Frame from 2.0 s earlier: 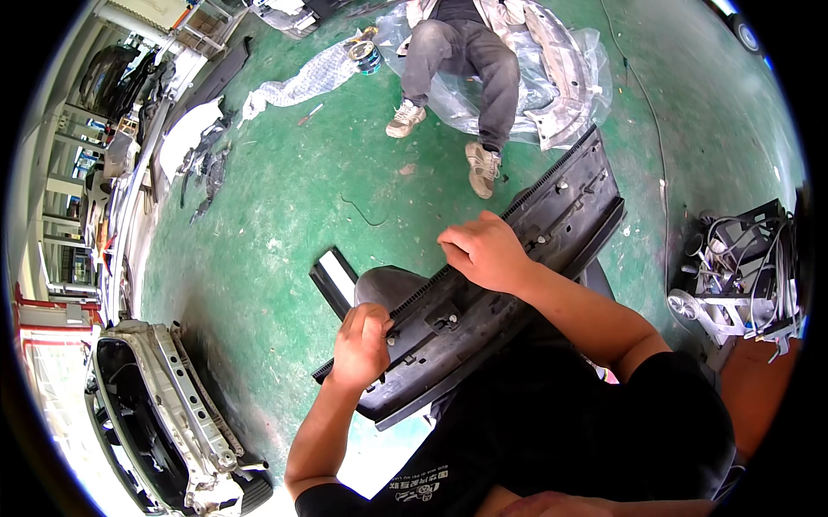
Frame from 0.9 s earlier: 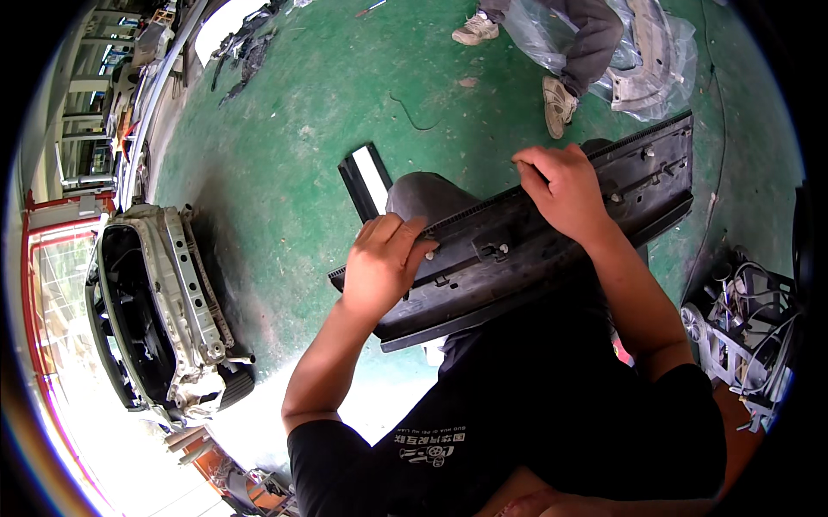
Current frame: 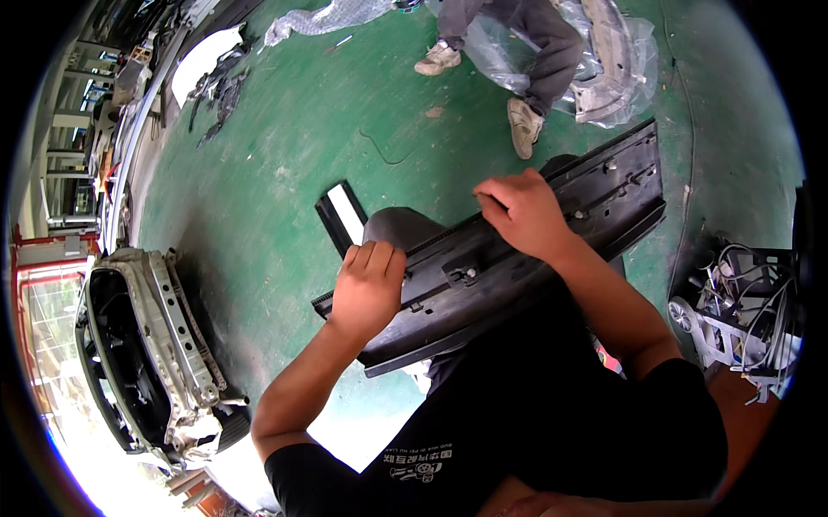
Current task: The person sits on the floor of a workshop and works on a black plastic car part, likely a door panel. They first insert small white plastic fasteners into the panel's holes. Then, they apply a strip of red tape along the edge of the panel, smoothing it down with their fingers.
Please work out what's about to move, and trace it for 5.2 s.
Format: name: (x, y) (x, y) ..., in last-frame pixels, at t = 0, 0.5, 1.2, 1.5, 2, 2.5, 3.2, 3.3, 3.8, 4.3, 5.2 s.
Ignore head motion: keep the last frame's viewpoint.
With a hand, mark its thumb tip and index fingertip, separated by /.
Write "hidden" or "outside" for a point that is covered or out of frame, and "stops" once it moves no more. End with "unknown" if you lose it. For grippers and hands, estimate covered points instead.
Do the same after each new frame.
black plastic car door trim panel: (494, 269) (496, 263) (489, 268) (489, 269) (491, 266) (494, 263) (489, 265) (488, 267) (475, 276) (468, 275) (474, 271)
left hand: (393, 272)/(397, 263) (399, 261)/(398, 257) (404, 263)/(399, 248) (400, 264)/(399, 252) (390, 261)/(391, 258) (402, 252)/(401, 248) (385, 246)/(385, 241) (385, 248)/(383, 243) (386, 245)/(383, 238) (390, 253)/(391, 250) (414, 242)/(408, 237)
right hand: (483, 200)/(483, 197) (484, 199)/(481, 193) (488, 196)/(484, 192) (489, 198)/(485, 193) (483, 198)/(483, 197) (489, 199)/(487, 195) (485, 198)/(482, 194) (477, 205)/(475, 200) (418, 244)/(414, 237) (417, 239)/(416, 233) (412, 229)/(412, 224)

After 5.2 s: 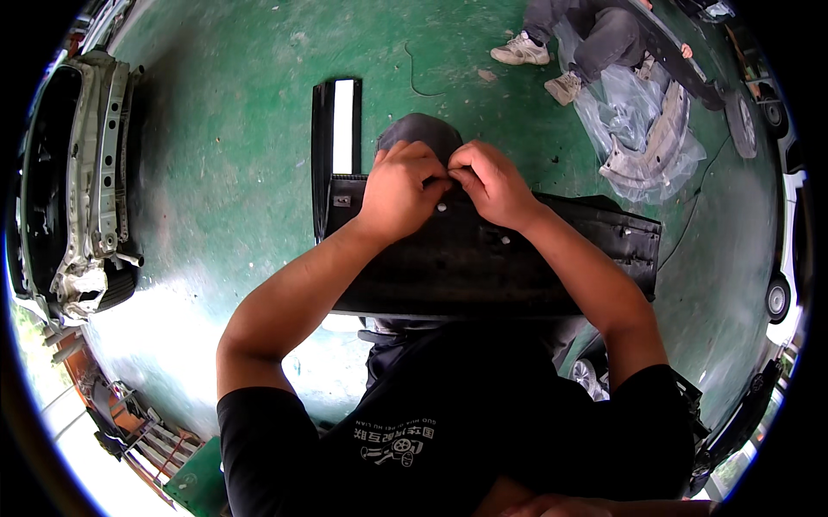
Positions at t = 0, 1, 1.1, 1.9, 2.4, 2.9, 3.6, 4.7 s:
black plastic car door trim panel: (492, 251) (498, 254) (497, 254) (493, 251) (492, 252) (498, 280) (487, 281) (488, 273)
left hand: (442, 185)/(441, 177) (430, 174)/(431, 170) (431, 174)/(432, 169) (430, 192)/(429, 177) (394, 196)/(381, 185) (384, 229)/(368, 216) (406, 236)/(398, 218) (403, 227)/(396, 208)
right hand: (452, 173)/(458, 168) (449, 189)/(445, 177) (448, 191)/(446, 179) (438, 173)/(441, 166) (461, 162)/(472, 157) (487, 161)/(472, 141) (456, 227)/(452, 227) (449, 218)/(451, 214)

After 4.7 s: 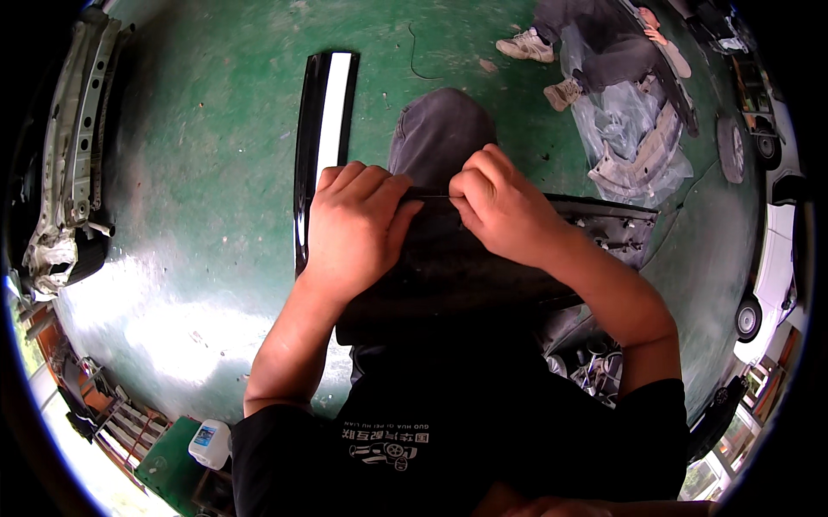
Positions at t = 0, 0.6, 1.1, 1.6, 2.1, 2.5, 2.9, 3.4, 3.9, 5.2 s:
black plastic car door trim panel: (497, 261) (498, 260) (500, 261) (500, 258) (504, 256) (509, 258) (524, 257) (522, 255) (519, 255) (514, 256)
left hand: (410, 205)/(406, 183) (412, 203)/(409, 181) (413, 200)/(410, 177) (417, 201)/(410, 178) (414, 198)/(411, 175) (413, 204)/(414, 177) (458, 191)/(472, 184) (445, 184)/(465, 184) (441, 175)/(454, 174) (432, 176)/(440, 174)
right hand: (458, 200)/(463, 196) (481, 198)/(488, 193) (471, 202)/(475, 198) (473, 200)/(478, 190) (494, 174)/(490, 164) (498, 197)/(514, 194) (500, 199)/(520, 197) (480, 199)/(499, 195) (477, 198)/(494, 193) (479, 198)/(490, 191)

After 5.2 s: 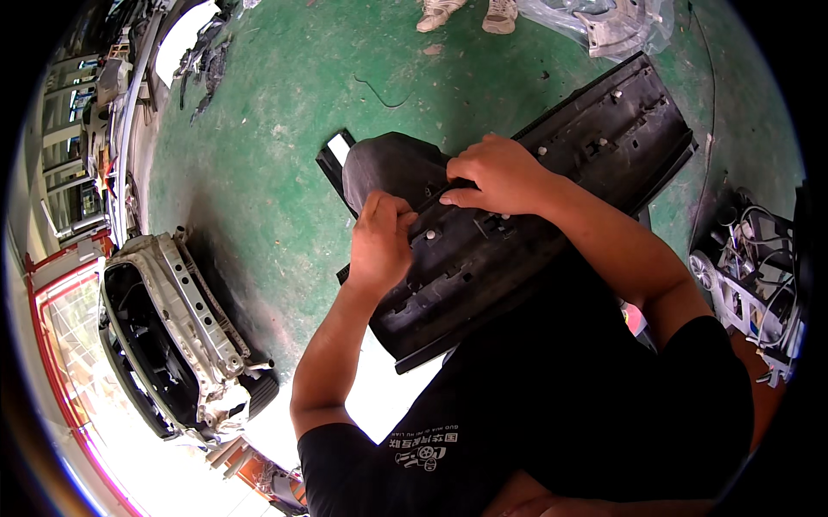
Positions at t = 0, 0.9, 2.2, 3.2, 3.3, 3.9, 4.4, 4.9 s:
black plastic car door trim panel: (521, 222) (522, 223) (499, 241) (497, 241) (498, 239) (509, 229) (519, 220) (516, 223)
left hand: (405, 214)/(403, 211) (404, 215)/(405, 213) (390, 211)/(388, 210) (426, 215)/(416, 206) (427, 211)/(418, 206) (413, 221)/(412, 219) (403, 220)/(400, 219) (400, 222)/(397, 221)
right hand: (448, 203)/(462, 184) (449, 204)/(460, 183) (431, 212)/(429, 208) (425, 204)/(422, 199) (427, 203)/(423, 197) (422, 206)/(424, 198) (427, 203)/(423, 196) (417, 223)/(415, 217)

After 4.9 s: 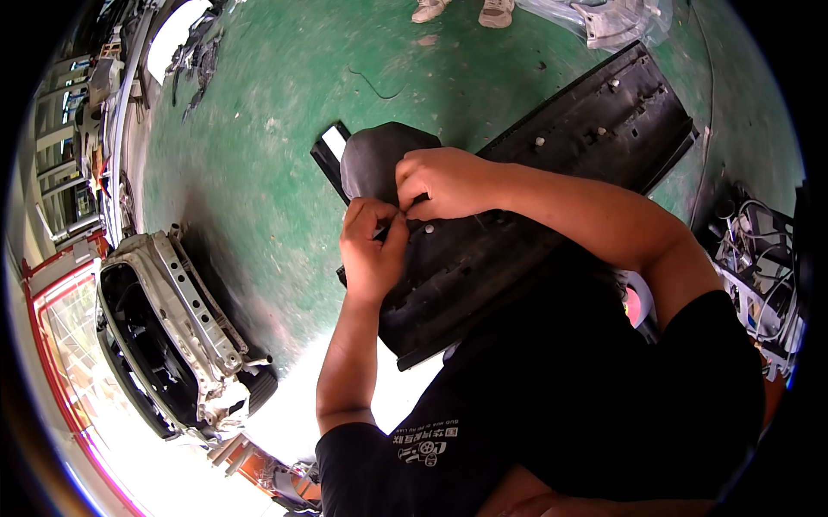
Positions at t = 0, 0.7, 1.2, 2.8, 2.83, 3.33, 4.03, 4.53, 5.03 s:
black plastic car door trim panel: (515, 216) (505, 227) (505, 226) (490, 235) (491, 236) (488, 239) (496, 240) stops
left hand: (397, 216)/(393, 215) (400, 223)/(397, 215) (413, 217)/(404, 208) (369, 198)/(349, 188) (370, 197)/(351, 189) (376, 198)/(363, 194) (384, 198)/(372, 195) stops
right hand: (414, 217)/(412, 211) (417, 207)/(417, 204) (416, 211)/(412, 207) (431, 206)/(426, 203) (431, 206)/(426, 203) (430, 212)/(414, 204) (436, 209)/(431, 204) (439, 209)/(424, 207) (434, 210)/(422, 214)

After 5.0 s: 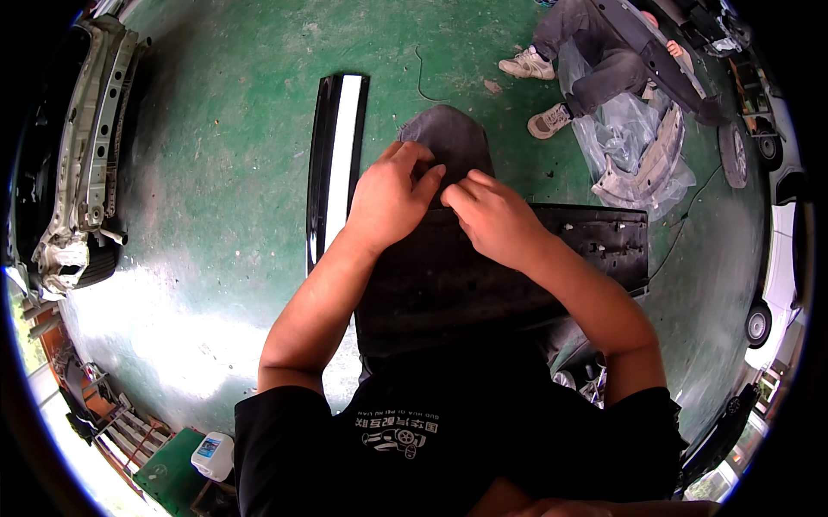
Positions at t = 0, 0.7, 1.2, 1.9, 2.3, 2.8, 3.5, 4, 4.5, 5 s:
black plastic car door trim panel: (505, 271) (500, 272) (503, 273) (502, 270) (502, 272) (509, 270) (507, 272) (513, 271) (523, 274) (524, 272)
left hand: (437, 171)/(426, 161) (439, 170)/(426, 161) (439, 173)/(426, 162) (439, 173)/(427, 162) (437, 173)/(426, 163) (414, 154)/(414, 145) (379, 251)/(374, 230) (385, 252)/(378, 232) (392, 262)/(386, 238) (393, 261)/(387, 238)
right hand: (465, 213)/(459, 209) (465, 214)/(465, 204) (482, 181)/(487, 170) (465, 218)/(464, 213) (472, 212)/(474, 205) (454, 217)/(458, 207) (503, 166)/(498, 148) (496, 216)/(495, 187) (497, 222)/(492, 212) (499, 218)/(502, 214)

